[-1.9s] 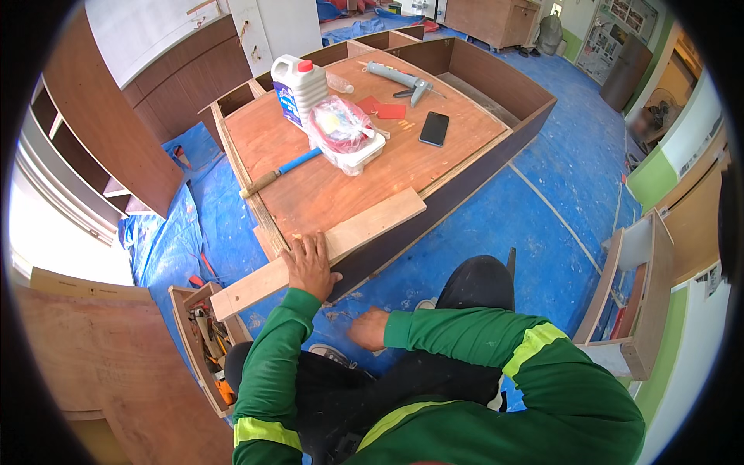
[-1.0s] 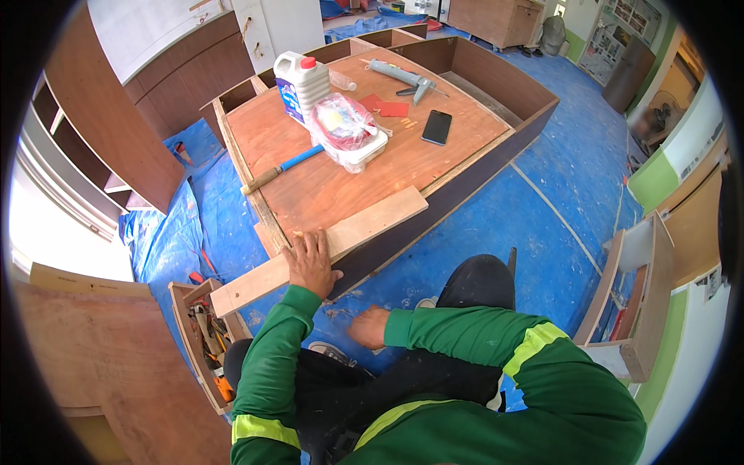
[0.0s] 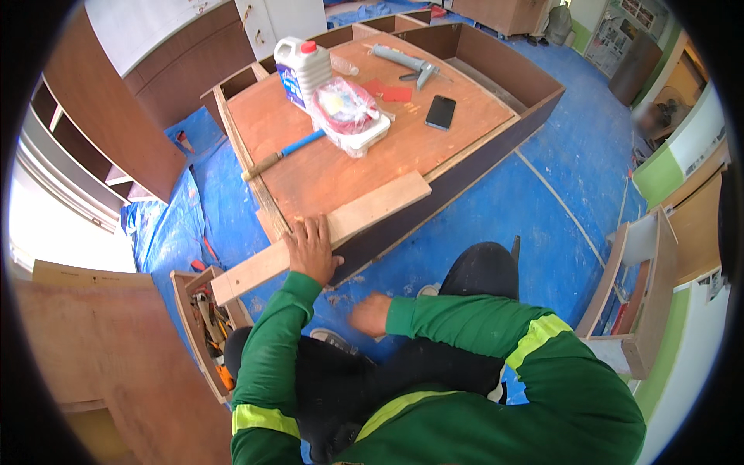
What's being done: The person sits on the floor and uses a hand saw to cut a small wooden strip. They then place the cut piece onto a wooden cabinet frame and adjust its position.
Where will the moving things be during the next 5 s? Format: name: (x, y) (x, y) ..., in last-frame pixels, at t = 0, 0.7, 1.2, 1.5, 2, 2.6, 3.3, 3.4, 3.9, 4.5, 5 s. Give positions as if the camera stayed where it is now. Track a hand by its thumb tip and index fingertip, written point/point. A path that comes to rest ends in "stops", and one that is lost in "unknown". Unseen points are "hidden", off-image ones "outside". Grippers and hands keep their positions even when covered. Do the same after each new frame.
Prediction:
long light plywood strip: (325, 231) (319, 235) (309, 205) (307, 202) (311, 207) (311, 208) (317, 207) (318, 206) (318, 210) (297, 216) (303, 210)
hand saw with wooden handle: (516, 255) (516, 255) (516, 255) (516, 255) (508, 306) (509, 293) (558, 270) (588, 239) (408, 134) (332, 198) (340, 196)
left hand: (339, 262)/(319, 216) (307, 267)/(294, 227) (306, 236)/(292, 196) (292, 231)/(283, 199) (306, 227)/(295, 198) (310, 227)/(298, 199) (335, 213)/(317, 190) (335, 213)/(320, 188) (328, 216)/(320, 199) (293, 225)/(287, 211) (305, 210)/(297, 202)
right hand: (365, 327)/(362, 323) (360, 323)/(362, 321) (356, 324)/(357, 321) (339, 288)/(331, 269) (483, 347)/(494, 341) (472, 358)/(472, 360) (552, 315)/(556, 312) (575, 299)/(579, 295) (438, 230)/(437, 234) (377, 273)/(393, 269) (384, 272)/(399, 269)

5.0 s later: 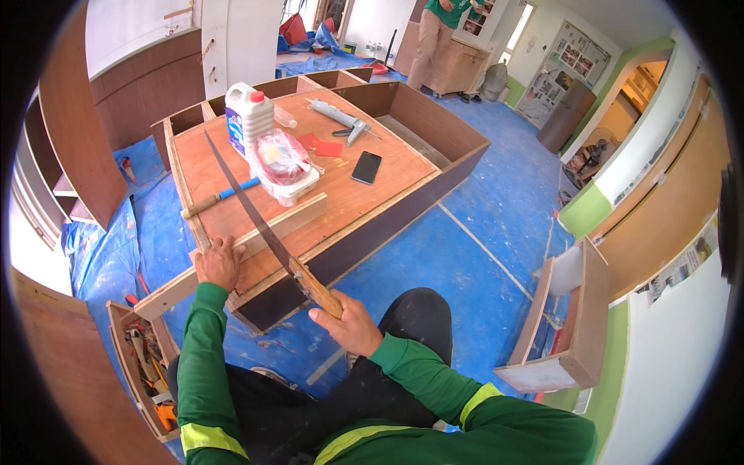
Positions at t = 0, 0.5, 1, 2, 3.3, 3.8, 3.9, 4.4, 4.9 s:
long light plywood strip: (235, 252) (233, 251) (229, 254) (218, 247) (222, 237) (212, 240) (219, 241) (226, 249) (224, 252)
hand saw with wooden handle: (271, 239) (270, 255) (273, 255) (310, 343) (589, 340) (497, 267) (422, 259) (291, 298) (295, 312)
left hand: (237, 253)/(230, 245) (236, 259)/(230, 241) (240, 244)/(234, 241) (235, 238)/(229, 230) (216, 234)/(211, 224) (214, 240)/(212, 234) (227, 235)/(221, 230) (235, 230)/(231, 238) (233, 228)/(230, 236)
right hand: (311, 310)/(324, 308) (308, 319)/(317, 315) (314, 310)/(324, 301) (346, 400)/(347, 366) (577, 384)/(561, 386) (505, 364)/(505, 339) (457, 358)/(456, 327) (339, 356)/(337, 328) (347, 371)/(345, 342)

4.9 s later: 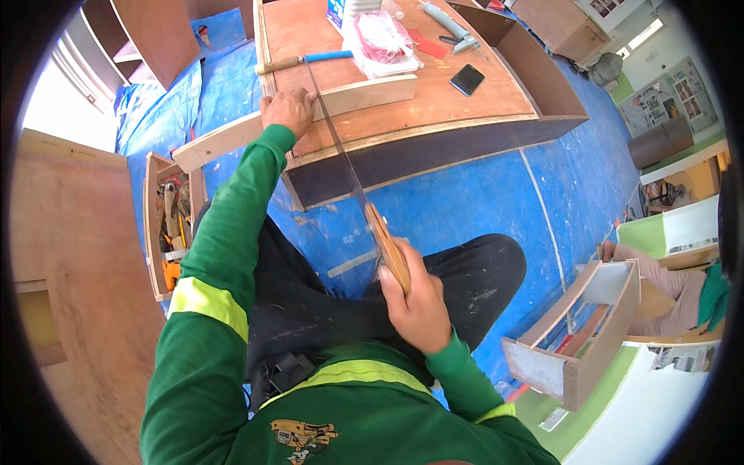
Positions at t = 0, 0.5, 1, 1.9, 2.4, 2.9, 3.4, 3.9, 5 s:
long light plywood strip: (293, 114) (295, 116) (295, 111) (266, 130) (259, 147) (257, 147) (256, 151) (258, 147) (256, 153)
hand saw with wooden handle: (355, 186) (363, 196) (336, 126) (302, 147) (346, 217) (302, 152) (361, 226) (294, 152) (345, 207)
left hand: (311, 92)/(304, 101) (315, 93)/(309, 101) (307, 116)/(303, 98) (274, 148)/(266, 133) (266, 164)/(257, 151) (258, 165)/(250, 151) stops
right hand: (383, 272)/(394, 239) (396, 297)/(408, 261) (356, 204)/(367, 178) (339, 215)/(345, 190) (410, 303)/(409, 269) (352, 204)/(352, 185) (437, 312)/(433, 275) (337, 212)/(340, 187) (411, 288)/(411, 251)

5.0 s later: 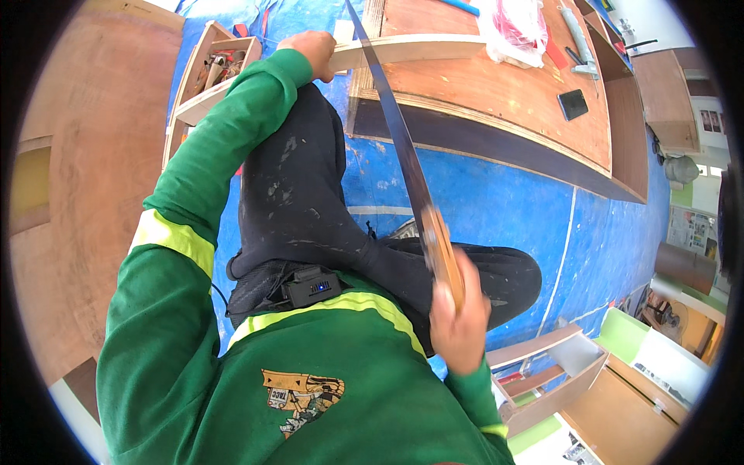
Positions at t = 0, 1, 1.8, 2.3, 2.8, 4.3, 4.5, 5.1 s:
hand saw with wooden handle: (409, 169) (371, 39) (372, 50) (387, 100) (415, 187) (418, 188) (372, 52) (397, 128)
right hand: (435, 284)/(452, 247) (390, 109)/(401, 93) (393, 134)/(406, 112) (411, 189)/(425, 160) (440, 306)/(455, 272) (443, 315)/(458, 281) (399, 131)/(410, 113) (429, 235)/(441, 204)

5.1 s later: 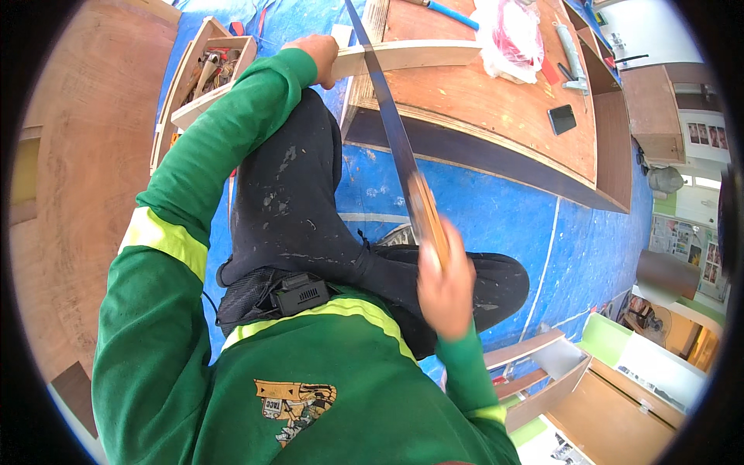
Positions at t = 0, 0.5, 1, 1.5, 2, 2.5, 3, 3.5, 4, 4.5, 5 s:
long light plywood strip: (330, 65) (331, 66) (334, 60) (336, 62) (327, 54) (346, 48) (340, 44) (349, 49) (349, 51) (355, 52) (356, 52)
hand saw with wooden handle: (398, 142) (410, 188) (381, 83) (380, 63) (382, 73) (397, 70) (398, 68) stops
left hand: (325, 81)/(321, 64) (326, 82)/(321, 66) (327, 81)/(320, 65) (328, 80)/(325, 63) (324, 71)/(324, 51) (331, 53)/(330, 37) (323, 47)/(329, 23) (337, 54)/(332, 42) (343, 58)/(335, 44) stops
right hand: (425, 248)/(437, 217) (434, 300)/(447, 269) (402, 186)/(416, 161) (399, 157)/(411, 137) (369, 149)/(388, 128) (377, 147)/(390, 132) (371, 145)/(387, 132) (375, 148)/(387, 135) stops

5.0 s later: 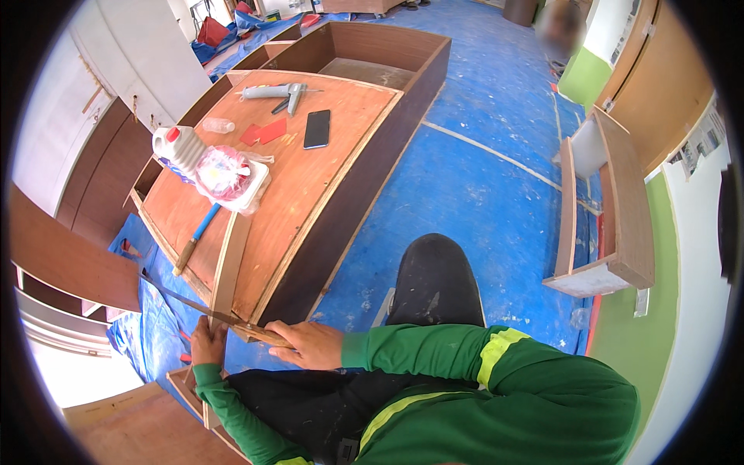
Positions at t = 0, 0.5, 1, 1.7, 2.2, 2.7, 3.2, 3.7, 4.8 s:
long light plywood strip: (220, 313) (220, 317) (219, 322) (229, 323) stops
hand saw with wooden handle: (217, 315) (219, 317) (218, 318) (244, 333) (274, 349) (220, 333) (229, 337) (225, 339) (309, 348)
left hand: (222, 326)/(211, 323) (225, 326)/(212, 324) (229, 326)/(213, 325) (213, 320)/(235, 340) (216, 321)/(237, 344) (216, 316)/(238, 339) (233, 330)/(238, 333) (240, 330)/(233, 338) (243, 332)/(234, 338)
right hand: (274, 352)/(272, 331) (276, 353)/(273, 331) (277, 353)/(271, 328) (276, 348)/(274, 334) (354, 374)/(336, 347) (268, 345)/(260, 327) (286, 357)/(274, 336) (284, 363)/(274, 342) (401, 371)/(382, 348)

